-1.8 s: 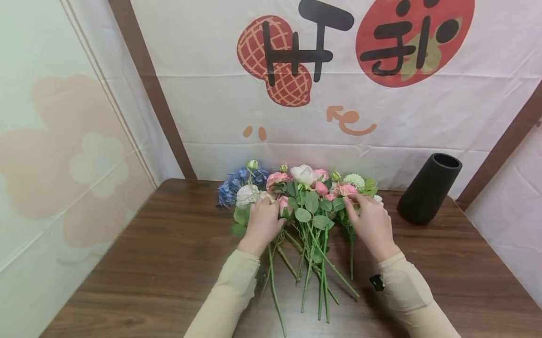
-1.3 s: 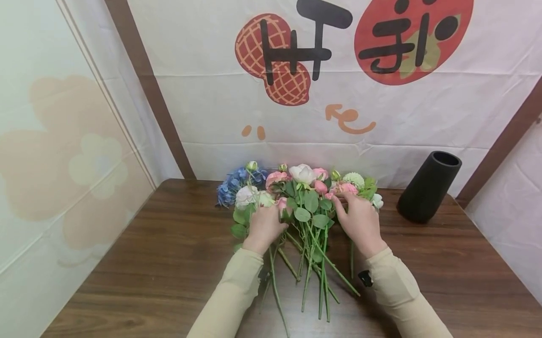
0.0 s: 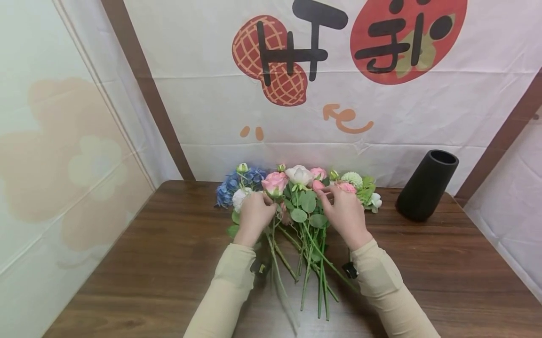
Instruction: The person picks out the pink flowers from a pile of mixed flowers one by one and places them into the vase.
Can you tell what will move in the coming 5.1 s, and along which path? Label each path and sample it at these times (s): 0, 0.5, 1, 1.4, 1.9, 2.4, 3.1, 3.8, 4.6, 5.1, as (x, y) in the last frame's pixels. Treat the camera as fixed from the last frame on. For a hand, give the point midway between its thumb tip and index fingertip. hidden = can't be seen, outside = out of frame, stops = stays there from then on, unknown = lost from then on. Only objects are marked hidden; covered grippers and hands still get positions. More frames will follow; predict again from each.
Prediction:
pink rose: (274, 184) (271, 169) (268, 159) (265, 148) (265, 141) (271, 139) (278, 143) (287, 142) (320, 118) (332, 110)
left hand: (263, 206) (260, 189) (258, 179) (256, 171) (262, 164) (272, 161) (282, 162) (267, 168) (235, 180) (217, 184)
right hand: (308, 191) (307, 188) (302, 184) (295, 185) (294, 180) (293, 178) (298, 184) (311, 177) (344, 150) (357, 137)

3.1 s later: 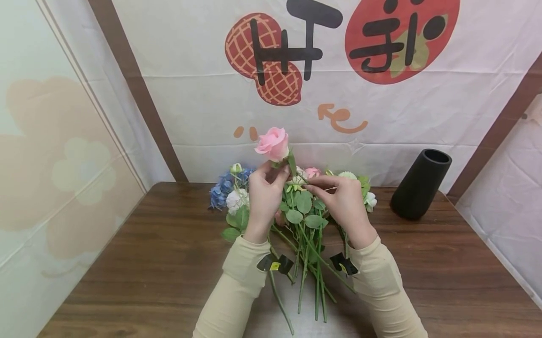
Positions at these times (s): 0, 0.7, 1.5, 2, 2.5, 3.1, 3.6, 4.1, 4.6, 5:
pink rose: (274, 144) (282, 143) (315, 118) (328, 110) (351, 92) (388, 75) (410, 69) (420, 72) (423, 80) (423, 91)
left hand: (278, 163) (262, 170) (230, 181) (211, 186) (199, 191) (190, 196) (178, 202) (172, 204) (167, 206) (163, 207)
right hand: (294, 186) (307, 178) (340, 150) (353, 137) (376, 120) (406, 108) (418, 106) (419, 112) (419, 119) (417, 129)

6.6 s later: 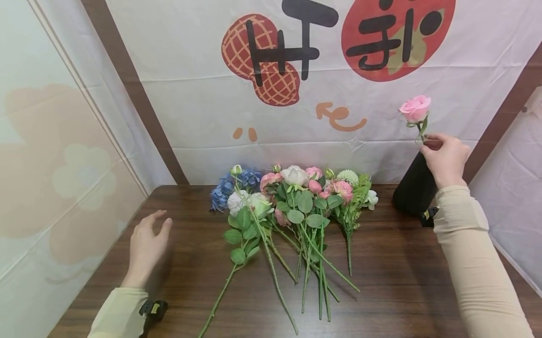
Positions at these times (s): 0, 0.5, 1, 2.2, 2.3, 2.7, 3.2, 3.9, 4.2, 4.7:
pink rose: (416, 109) (418, 109) (428, 116) (442, 131) (442, 131) (445, 128) (438, 131) stops
left hand: (155, 214) (154, 214) (154, 214) (154, 214) (155, 214) (163, 209) (198, 194) (245, 190) (260, 191) (277, 193)
right hand: (411, 138) (411, 125) (419, 133) (428, 148) (428, 149) (432, 146) (425, 141) (382, 165) (366, 176) (352, 183)

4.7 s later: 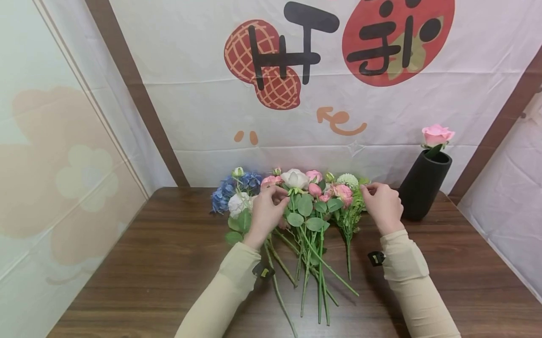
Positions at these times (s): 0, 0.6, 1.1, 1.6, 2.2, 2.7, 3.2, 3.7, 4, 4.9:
pink tulip: (315, 190) (315, 190) (317, 190) (315, 190) (311, 181) (307, 168) (295, 158) (284, 153) (276, 148) (268, 147)
left hand: (278, 195) (302, 196) (306, 198) (308, 198) (299, 197) (295, 184) (285, 177) (276, 171) (270, 165) (270, 160)
right hand: (351, 187) (347, 186) (341, 184) (337, 183) (336, 183) (335, 182) (330, 177) (326, 171) (324, 169) (316, 167)

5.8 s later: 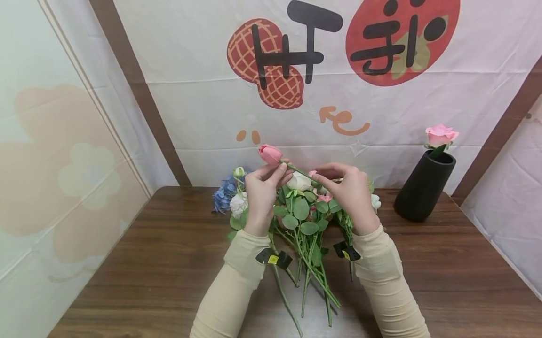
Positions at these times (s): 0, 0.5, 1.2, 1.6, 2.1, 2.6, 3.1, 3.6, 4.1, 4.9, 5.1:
pink tulip: (270, 154) (272, 156) (277, 156) (289, 148) (309, 124) (342, 94) (361, 88) (380, 73) (406, 53) (419, 62) (418, 68)
left hand: (275, 162) (277, 164) (273, 170) (258, 176) (240, 182) (223, 188) (210, 193) (199, 198) (185, 203) (173, 206) (173, 207)
right hand: (301, 173) (298, 179) (302, 178) (315, 168) (335, 148) (363, 123) (382, 112) (399, 98) (417, 85) (422, 95) (422, 100)

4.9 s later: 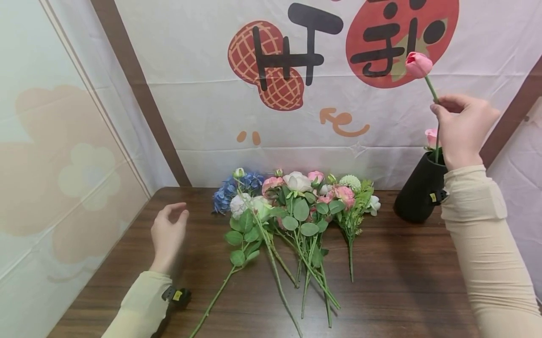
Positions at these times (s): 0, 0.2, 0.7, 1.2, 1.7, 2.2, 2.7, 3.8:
pink tulip: (418, 65) (417, 71) (413, 84) (411, 95) (410, 106) (412, 113) (416, 120) (410, 119)
right hand: (422, 98) (421, 102) (421, 114) (418, 124) (415, 132) (417, 141) (416, 138) (413, 141)

